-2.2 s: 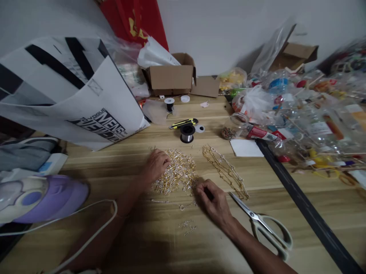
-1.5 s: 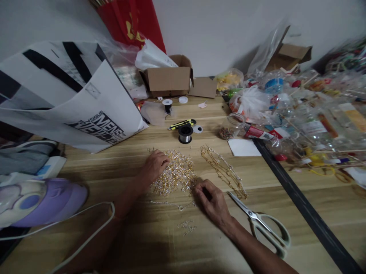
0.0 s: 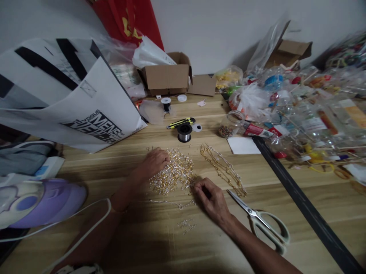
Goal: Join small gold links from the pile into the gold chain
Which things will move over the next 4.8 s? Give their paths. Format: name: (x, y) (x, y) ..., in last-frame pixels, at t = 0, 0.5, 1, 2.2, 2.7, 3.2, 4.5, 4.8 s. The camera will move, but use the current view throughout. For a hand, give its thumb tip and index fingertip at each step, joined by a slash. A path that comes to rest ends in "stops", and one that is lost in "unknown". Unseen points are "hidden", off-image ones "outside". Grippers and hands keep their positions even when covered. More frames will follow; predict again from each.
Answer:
left hand: (168, 161)/(166, 164) (177, 179)/(176, 183) (190, 201)/(188, 207) (189, 200)/(188, 206) (189, 200)/(188, 205) (188, 199)/(188, 205) (188, 195)/(191, 197) (187, 194)/(188, 197)

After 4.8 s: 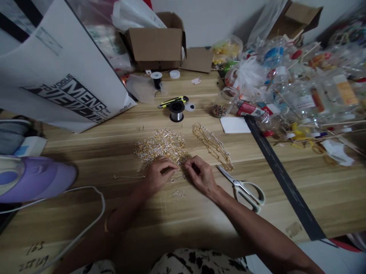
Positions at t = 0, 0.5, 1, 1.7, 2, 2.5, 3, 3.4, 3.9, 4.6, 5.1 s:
left hand: (177, 168)/(178, 171) (178, 169)/(177, 166) (177, 168)/(177, 168) (178, 169)/(178, 169) (177, 169)/(179, 169) (178, 169)/(179, 170) (179, 170)/(179, 169) (179, 170)/(179, 169) (179, 169)/(181, 167) (178, 168)/(183, 167) (179, 169)/(186, 165)
right hand: (188, 165)/(186, 168) (186, 171)/(184, 173) (185, 173)/(183, 174) (185, 173)/(183, 174) (185, 173)/(182, 174) (184, 173)/(182, 174) stops

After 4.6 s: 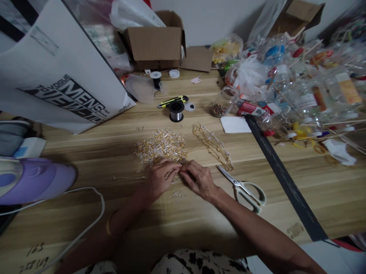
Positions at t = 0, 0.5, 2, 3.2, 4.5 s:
left hand: (178, 169)/(183, 168) (178, 170)/(185, 166) (180, 176)/(178, 178) (175, 170)/(174, 171) (179, 170)/(179, 173)

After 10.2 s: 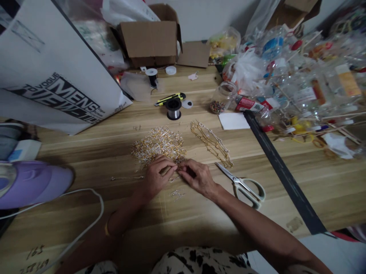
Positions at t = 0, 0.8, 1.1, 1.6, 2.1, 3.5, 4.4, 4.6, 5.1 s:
left hand: (177, 166)/(177, 171) (178, 166)/(177, 171) (178, 168)/(178, 171) (179, 170)/(180, 172) (181, 176)/(181, 177) (178, 175)/(177, 178) (177, 174)/(177, 174) (180, 175)/(178, 174) (180, 176)/(178, 175)
right hand: (180, 171)/(180, 169) (181, 172)/(177, 172) (181, 172)/(179, 172) (182, 167)/(184, 169) (185, 164)/(186, 166) (186, 162)/(186, 164) (183, 166)/(182, 169) (182, 170)/(178, 172) (181, 171)/(178, 173)

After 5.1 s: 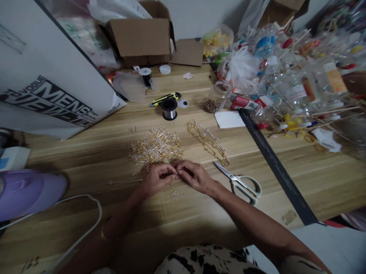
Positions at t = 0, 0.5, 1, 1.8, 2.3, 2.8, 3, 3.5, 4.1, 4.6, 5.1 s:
right hand: (179, 173)/(176, 174) (179, 172)/(178, 174) (182, 166)/(181, 168) (183, 165)/(181, 168) (184, 163)/(182, 165) (184, 162)/(183, 164) stops

